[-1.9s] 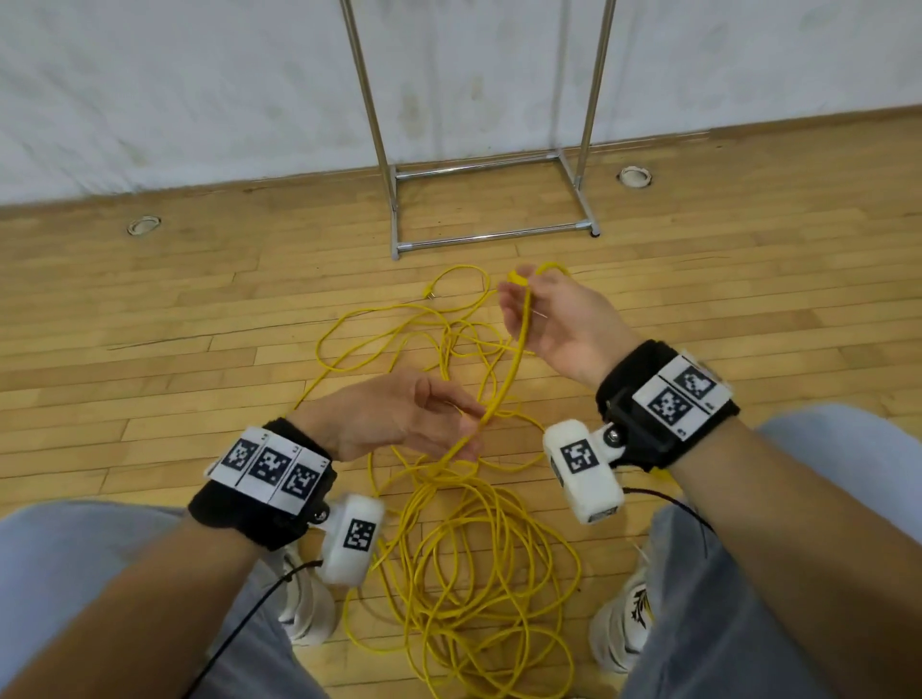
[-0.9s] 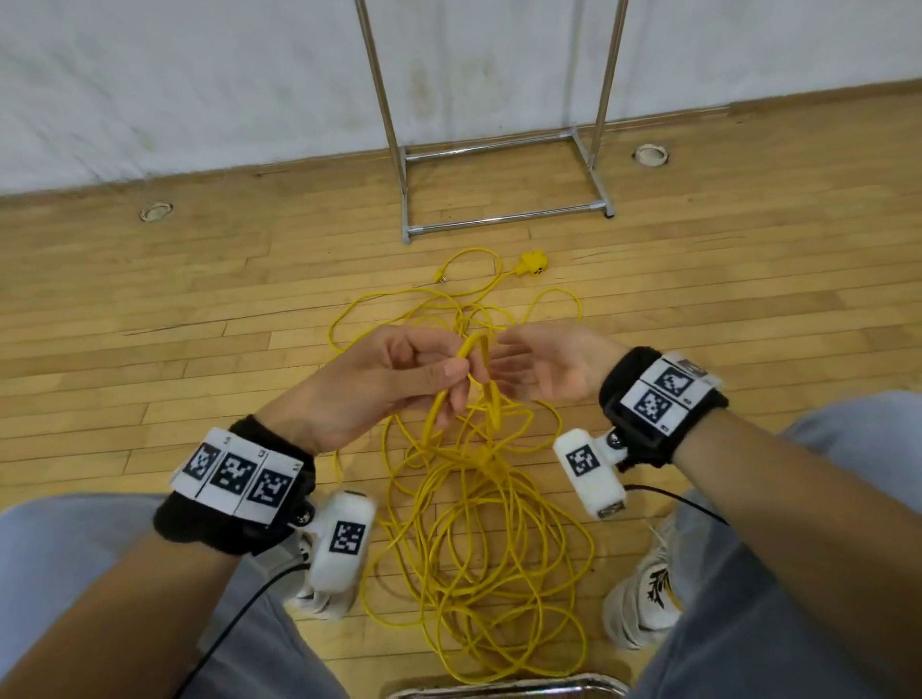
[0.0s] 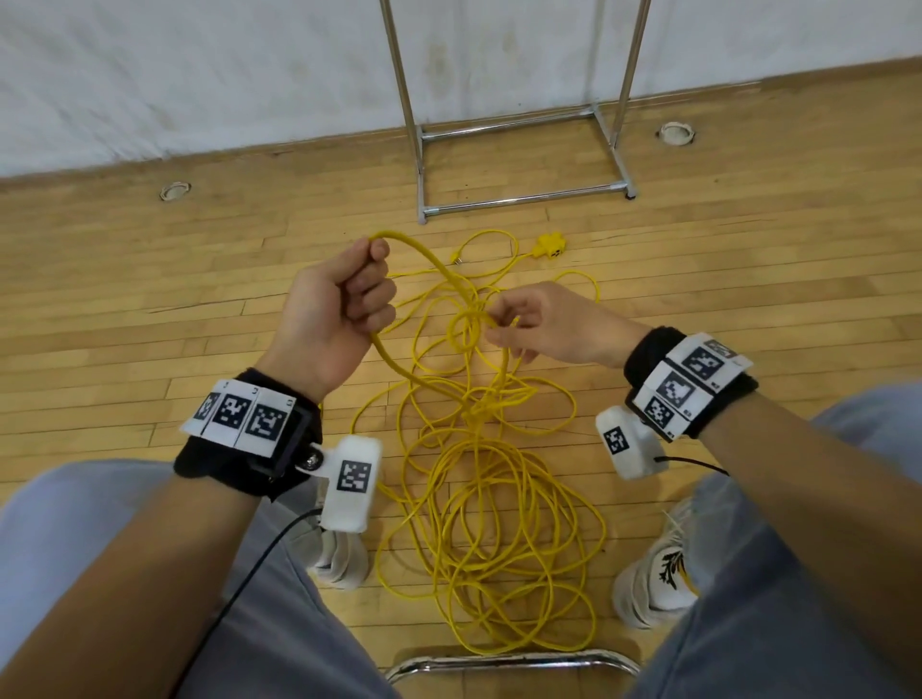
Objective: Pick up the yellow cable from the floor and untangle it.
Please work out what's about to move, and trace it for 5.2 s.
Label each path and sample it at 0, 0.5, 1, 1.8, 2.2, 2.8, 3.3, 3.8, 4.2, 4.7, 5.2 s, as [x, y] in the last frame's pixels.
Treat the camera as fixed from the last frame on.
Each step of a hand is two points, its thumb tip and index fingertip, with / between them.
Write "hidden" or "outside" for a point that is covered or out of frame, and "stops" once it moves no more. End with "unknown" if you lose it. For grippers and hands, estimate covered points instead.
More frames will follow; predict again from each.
yellow extension cable: [483, 461] [491, 460] [494, 475] [488, 475] [494, 489] [485, 475] [484, 473] [475, 487] [475, 487] [479, 488] [486, 486]
left hand: [373, 249]/[380, 259] [349, 283]/[357, 285] [517, 324]/[513, 312] [475, 344]/[475, 371] [436, 316]/[482, 360] [405, 329]/[407, 320] [427, 332]/[447, 331] [433, 297]/[411, 293] [463, 309]/[432, 343] [463, 330]/[448, 291] [471, 318]/[502, 387]
right hand: [486, 337]/[491, 334] [569, 226]/[578, 213] [552, 270]/[521, 247] [525, 331]/[510, 313] [509, 343]/[478, 311] [490, 375]/[472, 334] [499, 363]/[531, 321] [452, 407]/[464, 400] [453, 387]/[460, 334] [482, 336]/[482, 380] [505, 300]/[490, 339]

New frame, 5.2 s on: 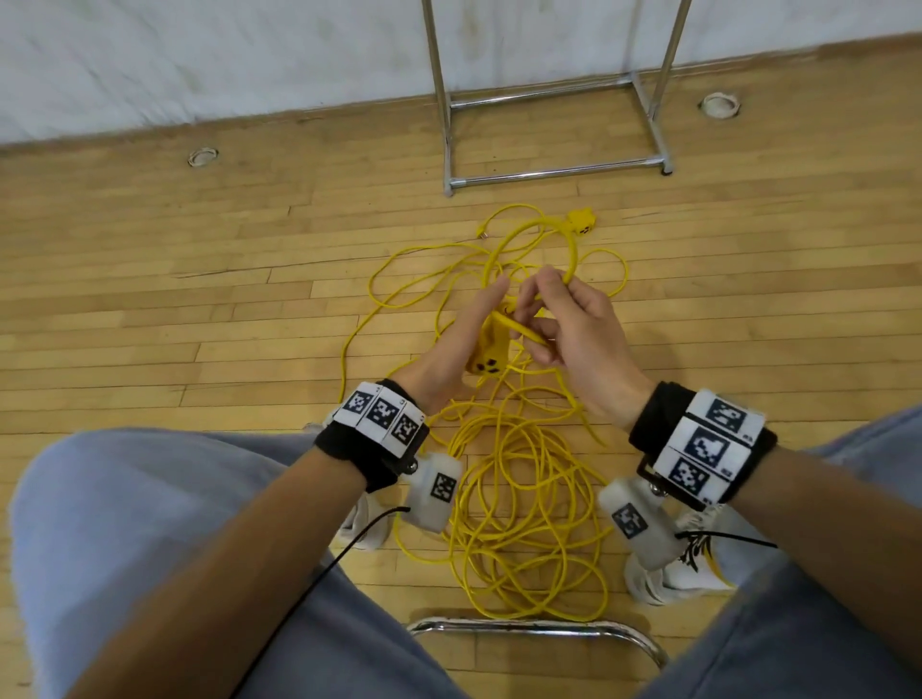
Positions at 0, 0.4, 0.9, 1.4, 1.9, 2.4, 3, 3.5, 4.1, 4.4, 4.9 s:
left hand: [507, 287]/[535, 357] [480, 286]/[474, 299] [452, 258]/[474, 280] [520, 270]/[498, 307] [483, 261]/[481, 321] [515, 272]/[523, 315] [517, 293]/[486, 259] [521, 310]/[486, 327] [484, 254]/[472, 292] [392, 191]/[431, 264] [465, 254]/[466, 257]
right hand: [544, 268]/[527, 307] [539, 279]/[531, 310] [489, 319]/[499, 326] [473, 380]/[477, 354] [472, 401]/[463, 375] [470, 392]/[458, 358] [465, 369]/[459, 343] [470, 358]/[484, 328] [479, 334]/[485, 306] [452, 383]/[456, 356] [457, 368]/[465, 349]

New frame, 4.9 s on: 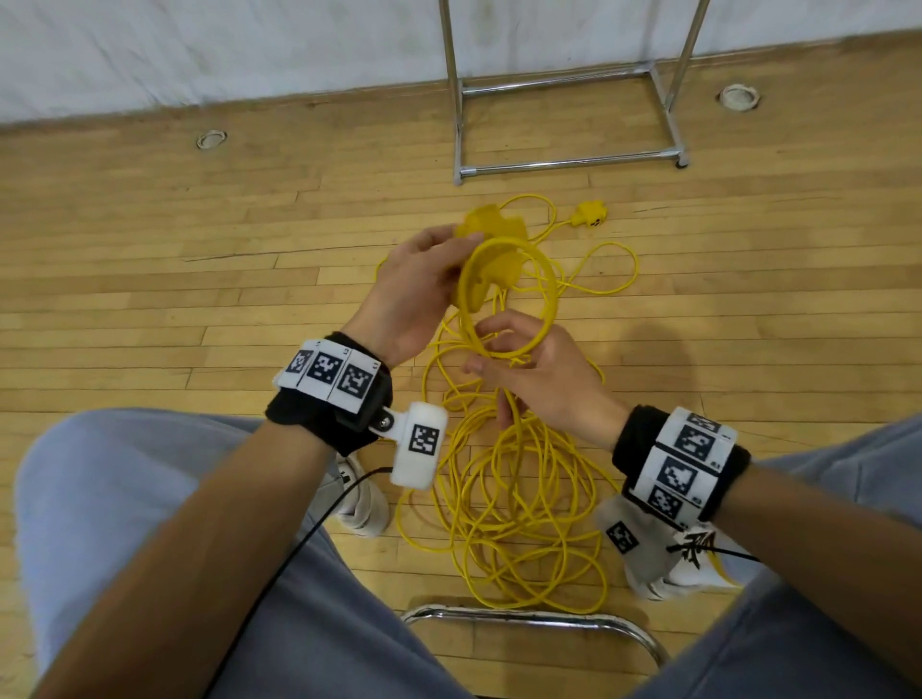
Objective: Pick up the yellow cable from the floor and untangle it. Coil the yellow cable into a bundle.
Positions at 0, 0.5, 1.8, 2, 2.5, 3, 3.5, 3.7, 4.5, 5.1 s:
yellow extension cable: [511, 454] [514, 453] [497, 445] [495, 444] [515, 441] [511, 447] [509, 446] [510, 446] [508, 456] [507, 470]
left hand: [476, 241]/[477, 245] [495, 244]/[537, 279] [300, 190]/[295, 187] [347, 218]/[343, 217] [443, 275]/[430, 280] [454, 247]/[479, 264] [490, 260]/[489, 283] [482, 261]/[482, 278] [437, 230]/[433, 266] [443, 216]/[445, 234]
right hand: [465, 358]/[473, 339] [480, 357]/[492, 354] [510, 398]/[541, 419] [518, 314]/[519, 341] [495, 359]/[500, 344] [527, 287]/[520, 319] [532, 287]/[520, 314] [529, 292]/[519, 310] [458, 385]/[458, 398] [462, 386]/[470, 416]

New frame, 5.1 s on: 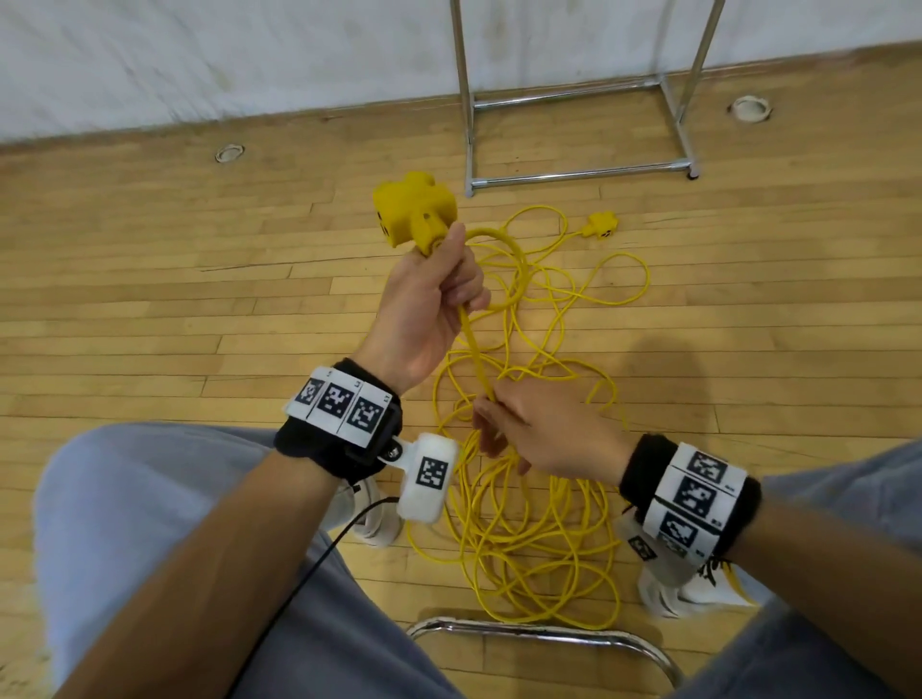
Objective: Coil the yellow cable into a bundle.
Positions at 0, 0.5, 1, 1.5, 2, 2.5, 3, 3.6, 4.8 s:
yellow extension cable: [521, 483] [526, 475] [521, 471] [521, 456] [522, 452] [523, 451] [526, 453] stops
left hand: [460, 232]/[461, 248] [487, 251]/[488, 273] [463, 231]/[477, 274] [466, 242]/[461, 291] [490, 258]/[463, 307] [507, 291]/[504, 337] [527, 303]/[545, 363] [550, 362]/[535, 364] [486, 263]/[485, 306]
right hand: [476, 398]/[484, 428] [479, 409]/[494, 422] [485, 377]/[495, 411] [509, 332]/[541, 355] [513, 329]/[527, 287] [533, 307]/[543, 262] [532, 295]/[539, 280] [550, 302]/[521, 272] [564, 261]/[555, 296]

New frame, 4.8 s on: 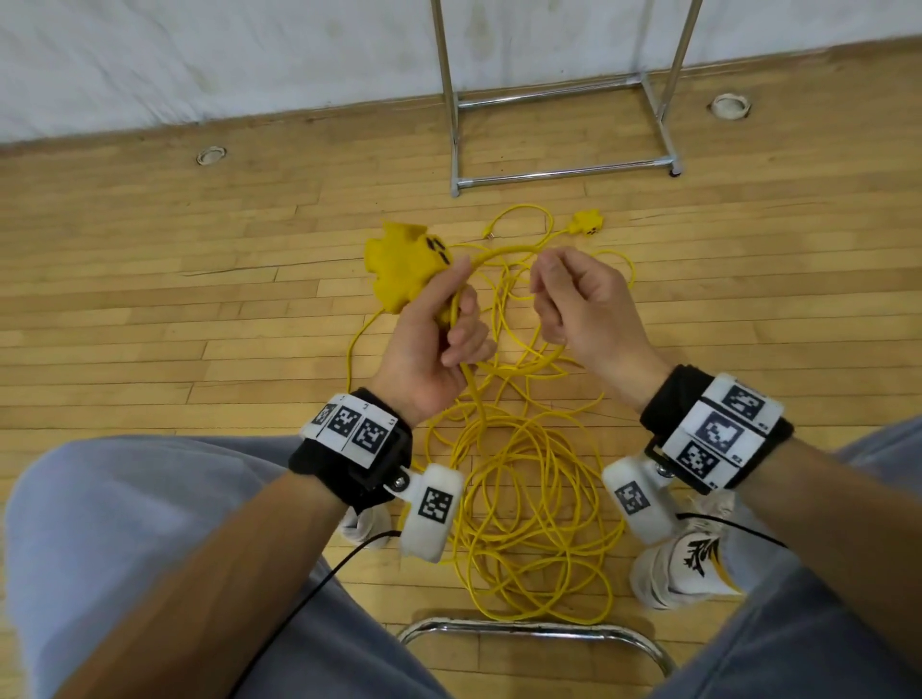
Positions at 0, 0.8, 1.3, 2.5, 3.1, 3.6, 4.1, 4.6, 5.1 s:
yellow extension cable: [519, 450] [498, 440] [513, 446] [491, 459] [515, 460] [535, 454] [532, 448] [525, 452] [496, 480]
left hand: [468, 263]/[468, 306] [341, 207]/[338, 241] [453, 283]/[456, 309] [345, 179]/[366, 201] [422, 238]/[423, 266] [506, 290]/[502, 323] [515, 307]/[511, 324] [437, 246]/[439, 258] [330, 230]/[330, 244]
right hand: [546, 259]/[538, 294] [510, 338]/[537, 395] [538, 238]/[504, 219] [483, 387]/[484, 419] [570, 324]/[573, 333] [536, 273]/[511, 255] [520, 307]/[502, 313] [474, 385]/[476, 379] [470, 403]/[496, 458]

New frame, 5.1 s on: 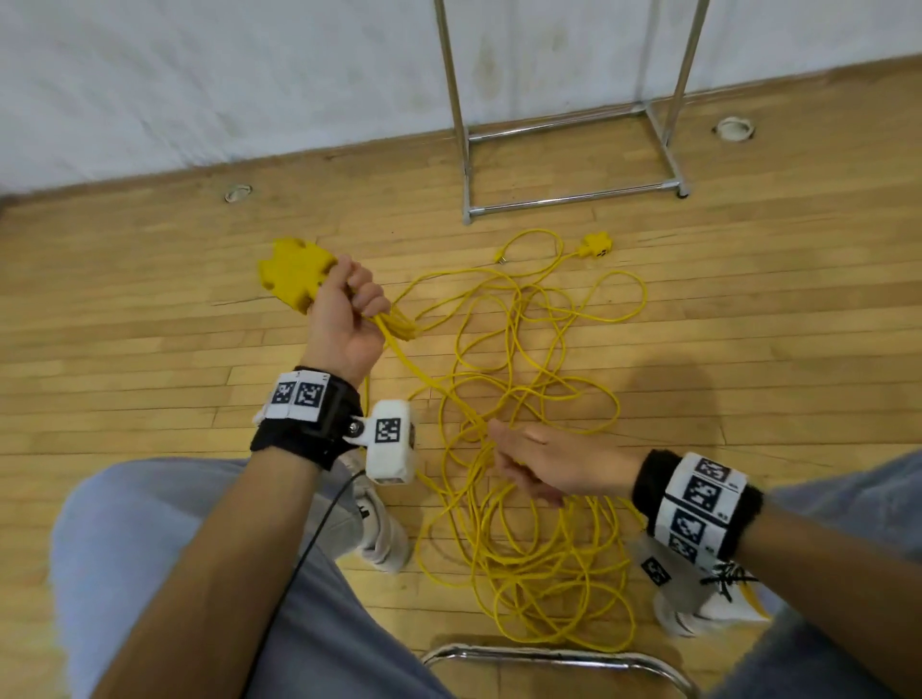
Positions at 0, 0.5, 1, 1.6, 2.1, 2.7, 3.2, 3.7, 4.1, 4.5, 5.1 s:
yellow extension cable: [511, 497] [521, 468] [525, 463] [526, 467] [507, 469] [554, 476] [559, 475] [541, 486] [545, 479] [530, 496] [503, 469]
left hand: [352, 261]/[351, 274] [373, 250]/[370, 267] [455, 294]/[449, 312] [442, 282]/[438, 304] [369, 245]/[365, 265] [509, 310]/[495, 332] [508, 296]/[522, 319] [496, 300]/[516, 296] [507, 298]/[513, 299] [459, 264]/[472, 285] [325, 211]/[335, 233]
right hand: [484, 421]/[511, 475] [530, 391]/[543, 405] [554, 318]/[523, 315] [548, 364]/[563, 381] [566, 388]/[592, 416] [591, 302]/[572, 296] [550, 305]/[542, 265] [526, 337]/[524, 325] [522, 348]/[516, 331] [489, 389]/[498, 341] [514, 393]/[551, 435]

